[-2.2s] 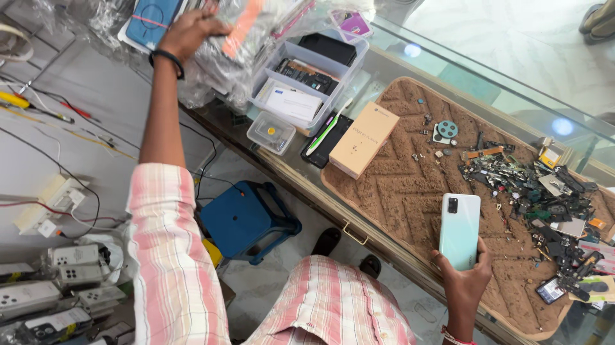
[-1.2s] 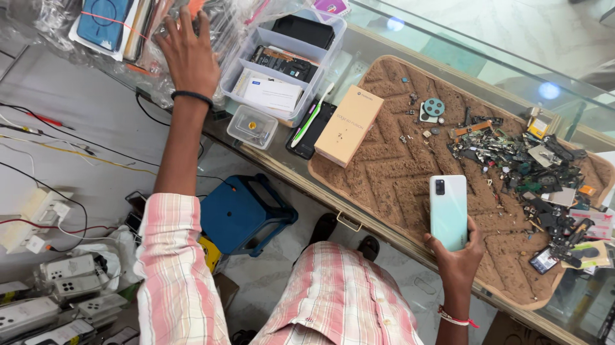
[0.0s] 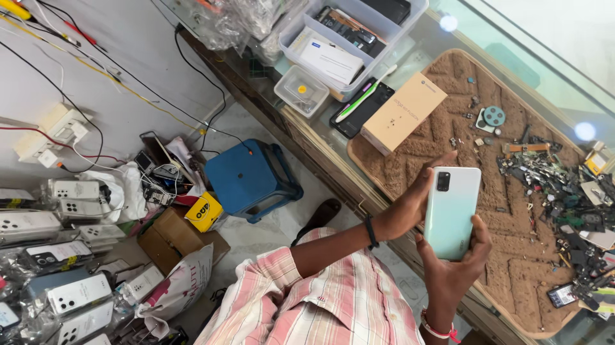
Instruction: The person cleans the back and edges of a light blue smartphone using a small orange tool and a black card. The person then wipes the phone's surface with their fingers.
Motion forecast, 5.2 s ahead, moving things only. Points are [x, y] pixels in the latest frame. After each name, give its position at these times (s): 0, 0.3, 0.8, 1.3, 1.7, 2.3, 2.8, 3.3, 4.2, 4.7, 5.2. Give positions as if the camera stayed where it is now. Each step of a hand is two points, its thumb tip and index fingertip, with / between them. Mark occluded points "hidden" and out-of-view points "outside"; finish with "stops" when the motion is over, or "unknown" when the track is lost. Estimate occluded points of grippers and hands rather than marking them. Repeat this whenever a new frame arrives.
light blue smartphone: [453, 213] [448, 215] [446, 212] [470, 221] [483, 218] [468, 190] [476, 192] [472, 190] [475, 207] [472, 213] [485, 230]
left hand: [428, 170]/[453, 153] [421, 168]/[471, 186] [418, 177]/[467, 189] [445, 196]/[490, 211] [453, 181]/[499, 208] [426, 131]/[490, 152] [444, 138]/[492, 141] [442, 133]/[480, 131] [467, 186]/[499, 153] [459, 179]/[512, 174] [487, 190]/[521, 211]
right hand: [417, 236]/[472, 217] [416, 239]/[473, 228] [459, 236]/[470, 232] [486, 242]/[495, 235] [495, 240]/[513, 233] [481, 253]/[501, 260] [452, 242]/[489, 231] [456, 238]/[502, 218] [446, 264]/[467, 224] [435, 256]/[464, 224] [474, 254]/[505, 254]

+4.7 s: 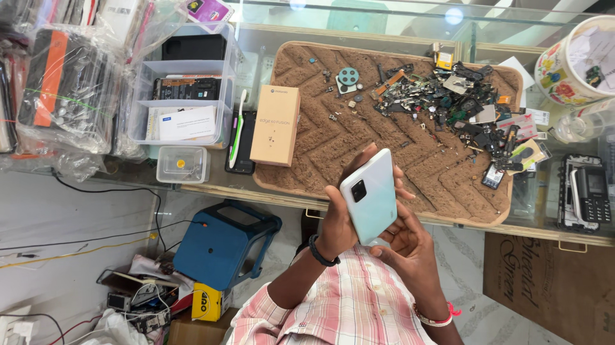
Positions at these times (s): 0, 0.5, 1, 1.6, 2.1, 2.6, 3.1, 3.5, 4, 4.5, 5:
light blue smartphone: [371, 196] [392, 203] [487, 242] [542, 214] [538, 191] [594, 216] outside outside outside [582, 207] [567, 191]
left hand: [324, 190]/[373, 147] [359, 178]/[410, 166] [492, 236]/[516, 223] [555, 228]/[569, 201] [544, 187]/[555, 172] [569, 194]/[572, 183] [612, 213]/[592, 197] outside/[614, 209] outside/[608, 182] [555, 185]/[543, 161] [532, 175]/[534, 152]
right hand: [370, 250]/[386, 197] [402, 225]/[427, 208] [498, 244]/[515, 239] [546, 218]/[551, 210] [548, 191]/[557, 185] outside outside outside outside [585, 252]/[603, 183] [540, 226]/outside

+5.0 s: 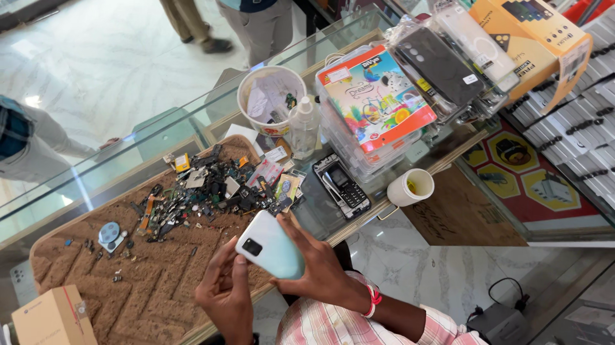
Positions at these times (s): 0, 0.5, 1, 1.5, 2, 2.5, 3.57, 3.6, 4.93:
light blue smartphone: [270, 246] [279, 242] [276, 249] [264, 249] [267, 255] [280, 247] [259, 262] [259, 264] [212, 294]
left hand: [240, 256]/[230, 239] [249, 251]/[240, 233] [245, 261]/[238, 243] [223, 267]/[221, 245] [223, 279]/[223, 273] [253, 271]/[237, 271] [219, 265]/[253, 232] [218, 265]/[254, 232] [161, 327]/[189, 270]
right hand: [275, 285]/[282, 213] [276, 279]/[289, 208] [275, 286]/[282, 214] [264, 286]/[275, 213] [264, 293]/[269, 218] [273, 284]/[282, 213] [263, 301]/[266, 228] [263, 302]/[263, 230] outside

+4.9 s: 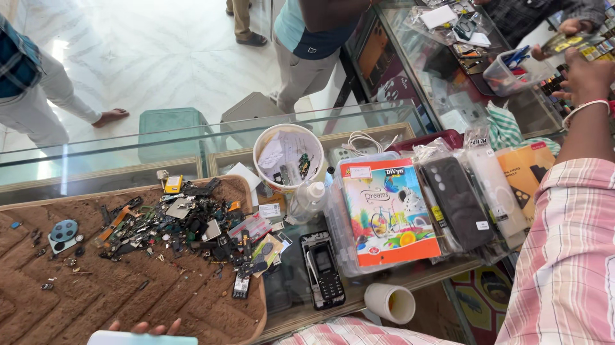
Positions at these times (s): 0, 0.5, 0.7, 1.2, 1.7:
light blue smartphone: [142, 339] outside [106, 340] outside outside
black card with yellow 6D print: [567, 44] [419, 148] [355, 192] [186, 311] [169, 328]
left hand: outside/[131, 302] outside/[108, 325] outside/[92, 301] outside/[50, 313] outside/[64, 314]

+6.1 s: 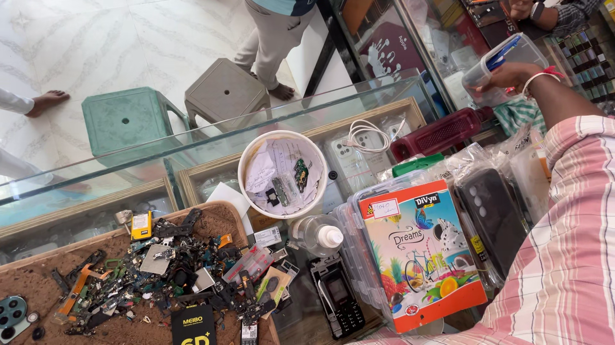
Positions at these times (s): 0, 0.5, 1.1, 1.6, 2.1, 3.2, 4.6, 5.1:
small orange tool: hidden hidden [488, 56] outside outside outside outside outside
right hand: [460, 93]/[462, 86] [467, 105]/[477, 100] [492, 47]/[488, 43] outside outside outside outside outside

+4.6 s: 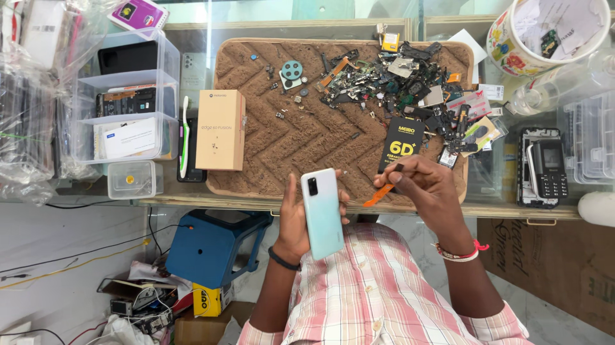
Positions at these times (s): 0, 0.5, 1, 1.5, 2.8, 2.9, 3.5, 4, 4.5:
light blue smartphone: [322, 213] [314, 242] [321, 236] [318, 227] [338, 228] [342, 240] [347, 253] [349, 259] [352, 267]
small orange tool: [381, 194] [385, 194] [389, 195] [393, 195] [394, 232] [396, 228] [407, 232] hidden hidden
left hand: [287, 175]/[340, 170] [279, 213]/[324, 198] [299, 224]/[315, 198] [291, 190]/[338, 175] [305, 195]/[346, 174] [310, 204]/[353, 187] [307, 225]/[368, 207] [305, 252]/[369, 214] [308, 262]/[377, 218]
right hand: [394, 176]/[387, 172] [350, 179]/[343, 166] [364, 160]/[362, 158] [379, 165]/[378, 162] [393, 201]/[389, 188] [392, 203]/[389, 194] [388, 223]/[389, 214] [387, 234]/[393, 222] [389, 233]/[401, 223]

